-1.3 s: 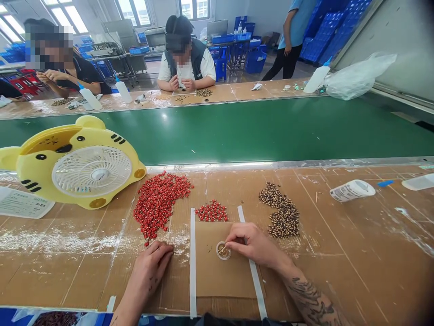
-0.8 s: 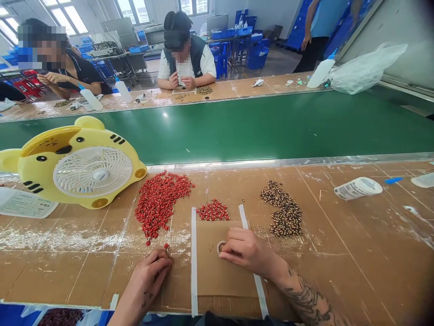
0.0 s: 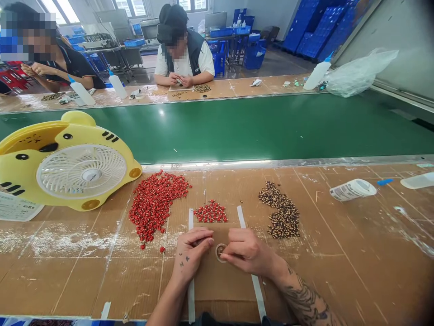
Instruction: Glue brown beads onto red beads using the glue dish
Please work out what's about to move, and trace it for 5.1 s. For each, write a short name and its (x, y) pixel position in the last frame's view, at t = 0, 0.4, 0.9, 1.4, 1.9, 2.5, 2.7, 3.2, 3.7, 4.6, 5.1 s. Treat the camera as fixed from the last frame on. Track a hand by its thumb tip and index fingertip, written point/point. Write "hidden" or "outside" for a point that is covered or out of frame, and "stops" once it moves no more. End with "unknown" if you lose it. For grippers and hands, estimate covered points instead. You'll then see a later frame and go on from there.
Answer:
wooden toothpick: (222, 252) (226, 244) (222, 237) (228, 252) stops
red bead: (212, 235) (213, 237) (214, 239) (214, 238) (212, 237) (211, 236) (211, 236) (212, 238) (212, 241) (218, 234) (207, 212)
brown bead: (241, 201) (241, 201) (241, 201) (241, 201) (240, 201) (213, 234) (212, 235) (212, 237) (212, 239) (219, 233) hidden
left hand: (212, 239)/(214, 235) (212, 239)/(214, 237) (214, 241)/(215, 239) (213, 241)/(214, 239) (212, 239)/(213, 237) (209, 240)/(212, 239) (210, 240)/(213, 241) (208, 242)/(212, 242) (207, 246)/(212, 246) (215, 235)/(217, 235) (204, 216)/(208, 215)
right hand: (223, 250)/(228, 256) (232, 240)/(234, 248) (229, 231)/(231, 241) (229, 241)/(242, 251) (245, 201)/(239, 201) (218, 236)/(212, 236) (216, 237)/(210, 238) (215, 240)/(208, 239) (214, 241)/(210, 242) (224, 233)/(218, 233) (246, 222)/(240, 223)

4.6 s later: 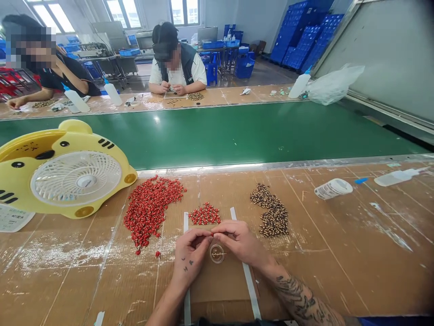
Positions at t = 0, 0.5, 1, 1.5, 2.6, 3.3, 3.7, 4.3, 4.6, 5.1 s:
wooden toothpick: (220, 254) (220, 254) (219, 253) (218, 252) (217, 253) (214, 248) (207, 245) (210, 244) (220, 250) (218, 252)
red bead: (212, 235) (202, 215) hidden hidden hidden hidden hidden hidden hidden hidden
red bead: (157, 254) (157, 254) (163, 250) (193, 252) (193, 243) (198, 249) (198, 247) stops
left hand: (209, 236)/(211, 236) (198, 218)/(202, 217) (162, 256)/(165, 255) (191, 254)/(193, 252) (192, 246)/(192, 245) (199, 253)/(195, 248) (200, 250)/(198, 246) (198, 248)/(197, 245) (197, 247)/(196, 242) (197, 245)/(196, 241)
right hand: (217, 234)/(212, 234) (238, 222)/(232, 223) (224, 254)/(223, 256) (219, 250)/(220, 252) (216, 250)/(223, 253) (219, 243)/(223, 249) (213, 241)/(216, 246) (217, 239)/(226, 249) (231, 235)/(236, 239) (257, 203)/(255, 208)

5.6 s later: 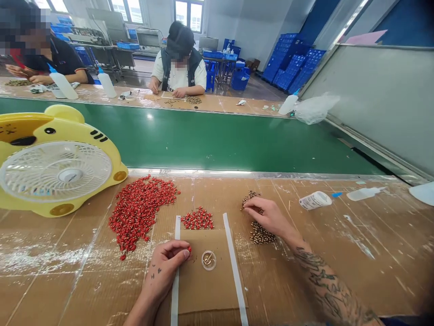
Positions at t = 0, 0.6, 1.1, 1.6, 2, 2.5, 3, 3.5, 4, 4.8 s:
wooden toothpick: (210, 258) (210, 258) (210, 258) (210, 258) (210, 258) (210, 258) (210, 258) (209, 257) (208, 259) (207, 249)
red bead: (189, 249) (201, 247) (202, 247) (206, 248) (209, 240) (183, 220) hidden hidden hidden hidden
brown bead: (243, 207) (205, 245) (204, 246) (206, 247) (209, 239) hidden hidden hidden hidden hidden
red bead: hidden hidden hidden hidden hidden hidden (159, 242) (189, 254) (187, 254) (195, 253)
left hand: (189, 251)/(188, 247) (201, 250)/(202, 248) (201, 251)/(205, 249) (202, 252)/(206, 253) (205, 243)/(210, 243) (181, 224)/(184, 222) (158, 244)/(159, 244) (187, 252)/(184, 248) (187, 255)/(184, 252) (195, 253)/(195, 251)
right hand: (247, 209)/(245, 212) (210, 246)/(208, 249) (207, 249)/(204, 252) (206, 248)/(207, 254) (210, 239)/(209, 244) (226, 229)/(224, 233) (214, 254)/(212, 256) (210, 253)/(212, 257) (210, 254)/(213, 259) (217, 245)/(218, 250)

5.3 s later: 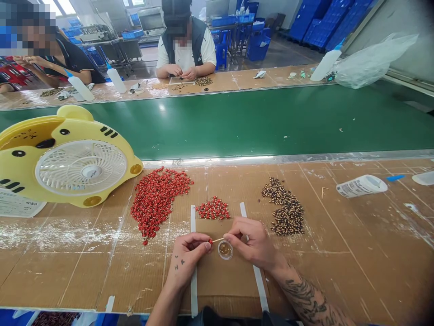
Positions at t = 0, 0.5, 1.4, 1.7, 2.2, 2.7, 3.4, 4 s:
wooden toothpick: (219, 240) (224, 248) stops
red bead: (210, 242) (208, 241) (209, 242) (211, 243) (211, 244) (210, 245) (215, 245) (210, 204)
brown bead: hidden hidden (234, 227) (216, 240) (213, 242) (211, 244) (216, 243) hidden
left hand: (211, 243)/(211, 241) (208, 242)/(208, 239) (208, 244)/(209, 244) (208, 248)/(211, 247) (206, 252)/(214, 249) (208, 250)/(211, 248) (214, 247)/(218, 249) (206, 209)/(210, 209)
right hand: (226, 235)/(231, 243) (244, 223)/(246, 226) (235, 229)/(232, 229) (218, 241)/(216, 241) (213, 244)/(210, 245) (213, 248)/(206, 246) (217, 246)/(216, 250) (242, 219)/(237, 220)

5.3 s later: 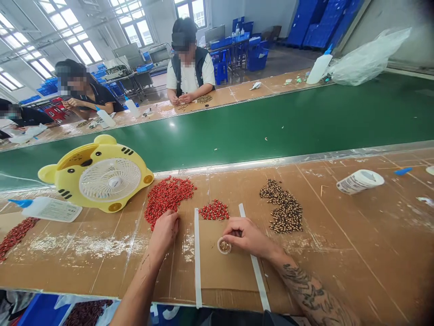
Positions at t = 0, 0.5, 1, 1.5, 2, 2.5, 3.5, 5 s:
red bead: hidden (190, 235) (191, 234) (192, 236) (208, 242) (212, 244) stops
left hand: (177, 219)/(181, 223) (186, 235)/(191, 237) (188, 236)/(193, 238) (190, 237)/(194, 241) (207, 241)/(208, 239) (213, 244)/(213, 242) (215, 246)/(215, 244) (215, 248)/(217, 245)
right hand: (222, 237)/(225, 241) (224, 245)/(231, 248) (225, 246)/(230, 250) (224, 242)/(231, 247) (223, 240)/(230, 246) (227, 241)/(233, 247) (227, 233)/(234, 241) (268, 202)/(264, 204)

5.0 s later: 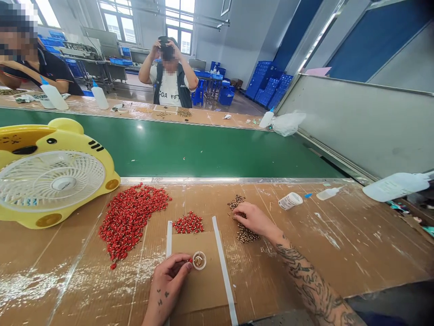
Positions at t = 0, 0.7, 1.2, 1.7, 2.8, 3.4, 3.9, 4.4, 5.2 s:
red bead: (190, 261) (189, 261) (193, 263) (195, 262) (205, 258) (183, 218) hidden hidden hidden
brown bead: hidden (233, 220) (196, 260) (197, 260) (206, 258) hidden hidden hidden hidden
red bead: hidden hidden hidden hidden hidden hidden hidden (141, 244) (186, 254)
right hand: (238, 214)/(234, 216) (236, 223)/(234, 225) (198, 263)/(195, 263) (201, 264)/(192, 264) (205, 261)/(201, 255) (215, 238)/(211, 239) (200, 249)/(199, 252) (201, 250)/(201, 254) (204, 253)/(207, 259)

